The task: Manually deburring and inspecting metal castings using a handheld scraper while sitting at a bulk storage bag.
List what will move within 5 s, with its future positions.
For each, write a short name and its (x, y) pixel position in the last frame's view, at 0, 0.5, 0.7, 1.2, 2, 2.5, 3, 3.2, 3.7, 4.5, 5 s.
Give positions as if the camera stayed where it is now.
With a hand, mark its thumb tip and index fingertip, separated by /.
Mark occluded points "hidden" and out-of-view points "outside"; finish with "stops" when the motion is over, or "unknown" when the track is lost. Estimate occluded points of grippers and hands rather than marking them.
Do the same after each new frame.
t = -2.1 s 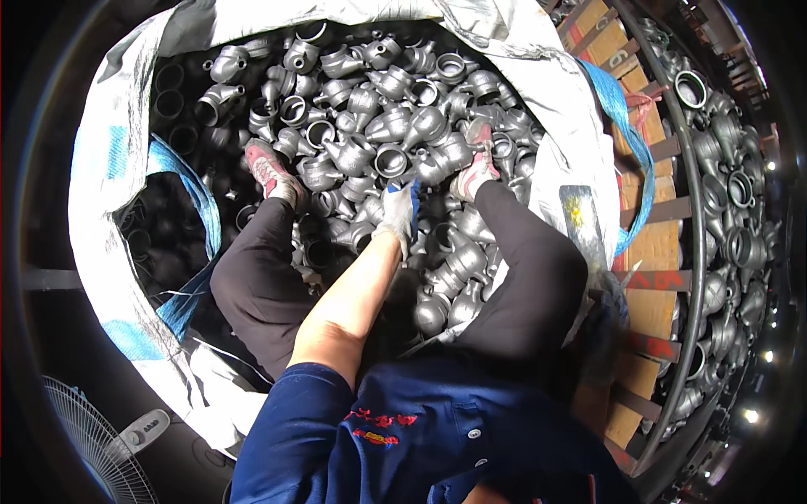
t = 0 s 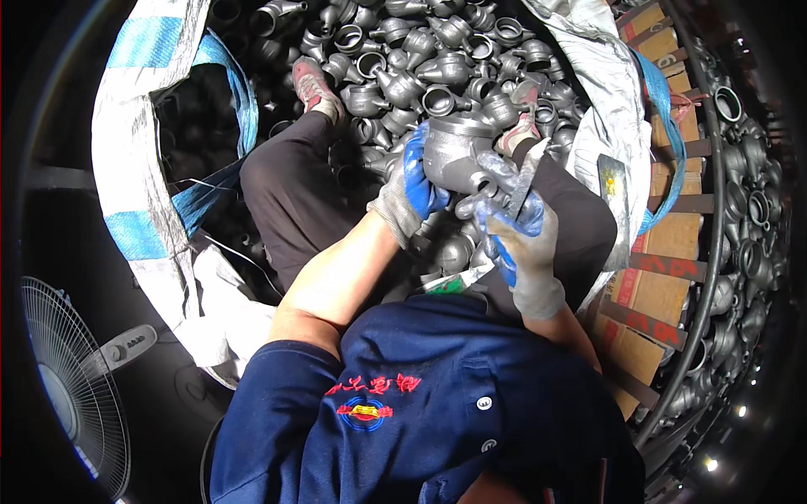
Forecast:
gray metal casting with spout: (459, 154) (466, 149) (479, 149) (501, 179) (470, 143) (466, 140) (466, 138) (462, 138) (467, 139) (468, 142) (479, 154)
flat metal scraper blade: (525, 181) (547, 170) (562, 143) (555, 116) (508, 177) (501, 179) (494, 167) (496, 171) (498, 176) (500, 168) (555, 154)
left hand: (431, 123)/(467, 119) (429, 117)/(458, 117) (436, 128)/(464, 128) (494, 198)/(502, 173) (467, 171)/(473, 145) (469, 173)/(469, 151) (466, 173)/(468, 152) (464, 172)/(465, 151) (469, 173)/(471, 150) (468, 172)/(468, 159) (474, 178)/(479, 160)
right hand: (481, 212)/(492, 183) (511, 195)/(511, 164) (528, 166)/(535, 140) (540, 166)/(530, 147) (525, 222)/(527, 189) (522, 221)/(522, 195) (510, 210)/(508, 180) (514, 221)/(512, 192) (519, 216)/(516, 189) (528, 215)/(529, 189) (524, 196)/(542, 150)

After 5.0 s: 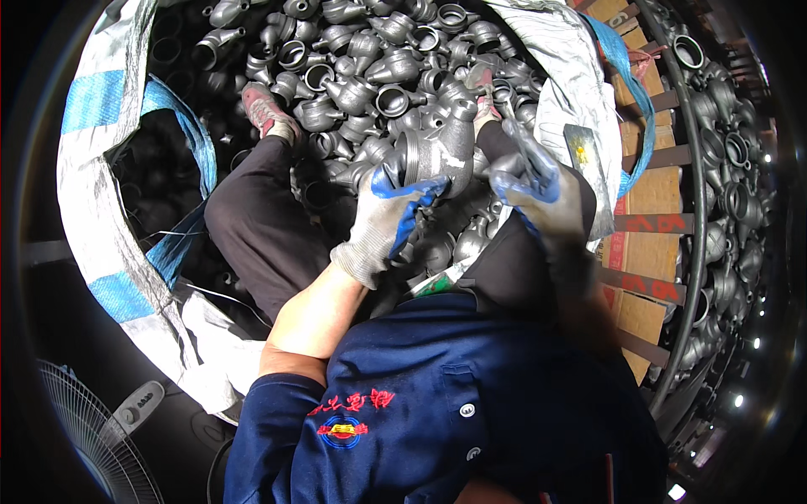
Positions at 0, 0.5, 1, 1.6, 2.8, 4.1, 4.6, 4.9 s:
gray metal casting with spout: (439, 151) (443, 161) (451, 161) (444, 163) (443, 139) stops
flat metal scraper blade: (518, 136) (489, 125) (510, 128) (505, 126) (471, 186) stops
left hand: (438, 177)/(440, 157) (438, 188)/(444, 165) (452, 193)/(455, 170) (446, 185)/(445, 164) (445, 207)/(461, 174) (453, 192)/(463, 161) stops
right hand: (493, 185)/(504, 134) (467, 173)/(471, 140) (486, 174)/(487, 139) (467, 173)/(478, 138) (490, 231)/(485, 192) (490, 229)/(484, 203) (492, 233)/(489, 198) (491, 228)/(484, 194)

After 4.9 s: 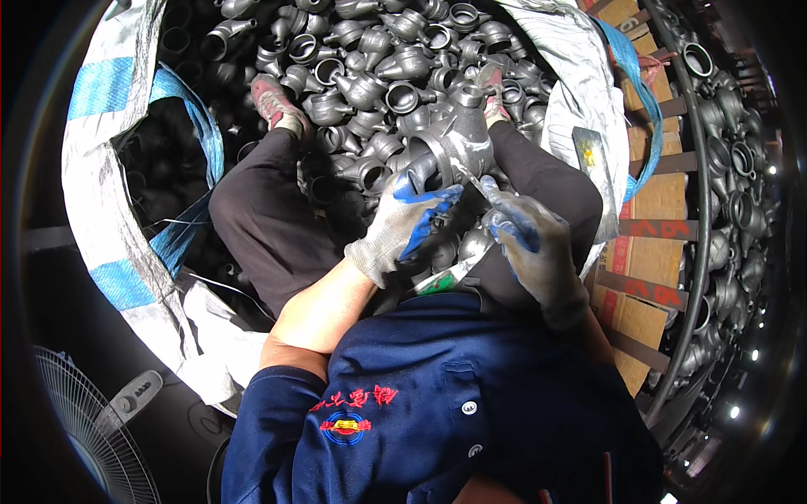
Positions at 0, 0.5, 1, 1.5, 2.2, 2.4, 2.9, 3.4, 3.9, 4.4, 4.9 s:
gray metal casting with spout: (456, 141) (455, 171) (482, 188) (502, 194) (491, 167) (484, 166) (484, 170) (478, 159) (479, 167) (472, 160) (465, 170)
flat metal scraper blade: (477, 184) (538, 156) (547, 149) (572, 145) (578, 154) (572, 148) (574, 150) (561, 161) (550, 168) (554, 162) (562, 166)
left hand: (461, 188)/(468, 157) (438, 164)/(450, 160) (463, 210)/(474, 189) (489, 229)/(504, 164) (425, 148)/(450, 149) (435, 152)/(455, 143) (424, 151)/(449, 143) (405, 137)/(428, 132) (411, 135)/(430, 130) (408, 134)/(425, 124) (421, 147)/(434, 139)
right hand: (498, 227)/(493, 192) (536, 218)/(532, 179) (524, 182)/(523, 149) (542, 167)/(536, 140) (550, 155)/(541, 144) (533, 165)/(535, 142) (538, 163)/(540, 142) (538, 165)/(527, 159) (538, 165)/(523, 170) (540, 169)/(524, 154) (535, 177)/(530, 165)

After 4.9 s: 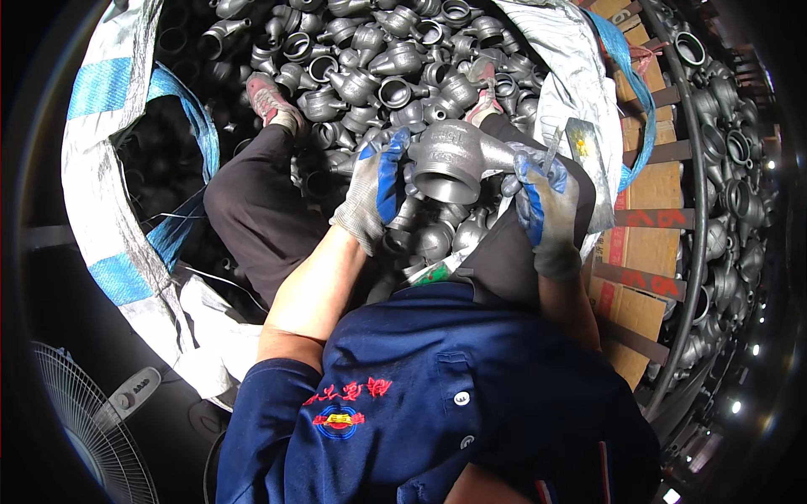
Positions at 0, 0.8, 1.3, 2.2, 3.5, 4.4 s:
gray metal casting with spout: (454, 159) (451, 153) (439, 170) (437, 160) hidden hidden
flat metal scraper blade: (551, 152) (550, 152) (514, 160) hidden (674, 42) (515, 82)
left hand: (410, 137)/(424, 130) (416, 172)/(426, 137) (437, 161)/(452, 153) (429, 147)/(444, 143) (396, 133)/(410, 128) (447, 93)/(438, 85)
right hand: (524, 164)/(519, 153) (520, 172)/(515, 142) (473, 193)/(486, 150) (454, 197)/(460, 152) (670, 51)/(652, 41) (510, 103)/(495, 96)

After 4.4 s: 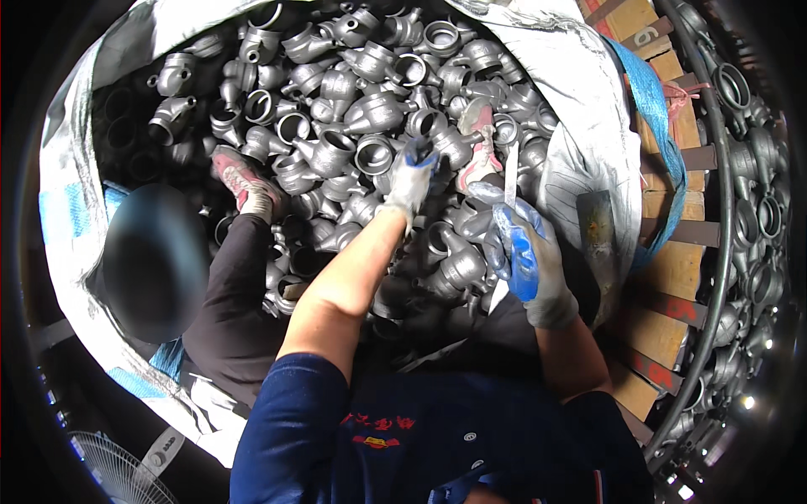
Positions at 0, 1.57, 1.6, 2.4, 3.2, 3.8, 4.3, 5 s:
gray metal casting with spout: (431, 161) (413, 266) (410, 267) (401, 264) (412, 262) (423, 269) (411, 270) (406, 276)
flat metal scraper blade: (511, 176) (498, 273) (497, 275) (483, 297) (507, 266) (503, 251) (497, 260) (508, 280)
left hand: (435, 152)/(425, 138) (310, 238)/(342, 227) (300, 234)/(332, 218) (357, 230)/(387, 218) (345, 264)/(380, 237) (363, 281)/(373, 244) (353, 249)/(364, 225) (345, 240)/(379, 235)
right hand: (500, 214)/(484, 196) (483, 289)/(459, 291) (483, 291)/(458, 298) (452, 315)/(450, 284) (501, 278)/(477, 286) (507, 269)/(483, 282) (489, 277)/(470, 281) (478, 299)/(471, 276)

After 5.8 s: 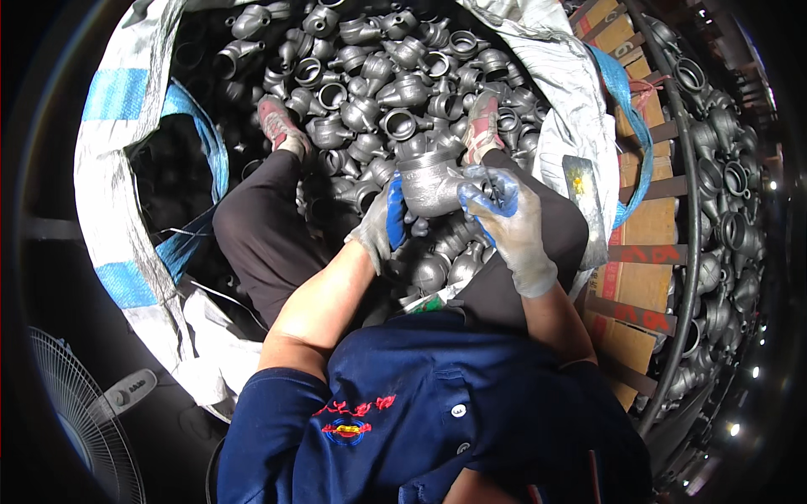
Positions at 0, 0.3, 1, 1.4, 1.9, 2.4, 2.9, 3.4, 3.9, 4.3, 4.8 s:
gray metal casting with spout: (435, 184) (438, 180) (444, 188) (432, 155) (427, 149) (432, 151) (430, 151) (430, 149) (428, 150) (430, 149) (428, 157)
flat metal scraper blade: (493, 185) (497, 183) (495, 163) (461, 178) (446, 183) (452, 199) (455, 187) (453, 186) (453, 184) (450, 185) (451, 192)
left hand: (416, 174)/(438, 180) (418, 173)/(439, 175) (438, 203)/(449, 188) (427, 191)/(436, 157) (425, 211)/(441, 193) (437, 211)/(444, 183) (429, 213)/(438, 187) (429, 210)/(434, 171) (429, 200)/(437, 184) (428, 206)/(438, 172) (422, 193)/(433, 171)
right hand: (463, 193)/(472, 176) (468, 195)/(474, 176) (481, 184)/(488, 142) (480, 232)/(477, 191) (470, 228)/(461, 203) (483, 224)/(462, 212) (484, 225)/(473, 194) (476, 223)/(471, 192) (481, 221)/(473, 192) (478, 225)/(468, 197) (485, 236)/(473, 210)

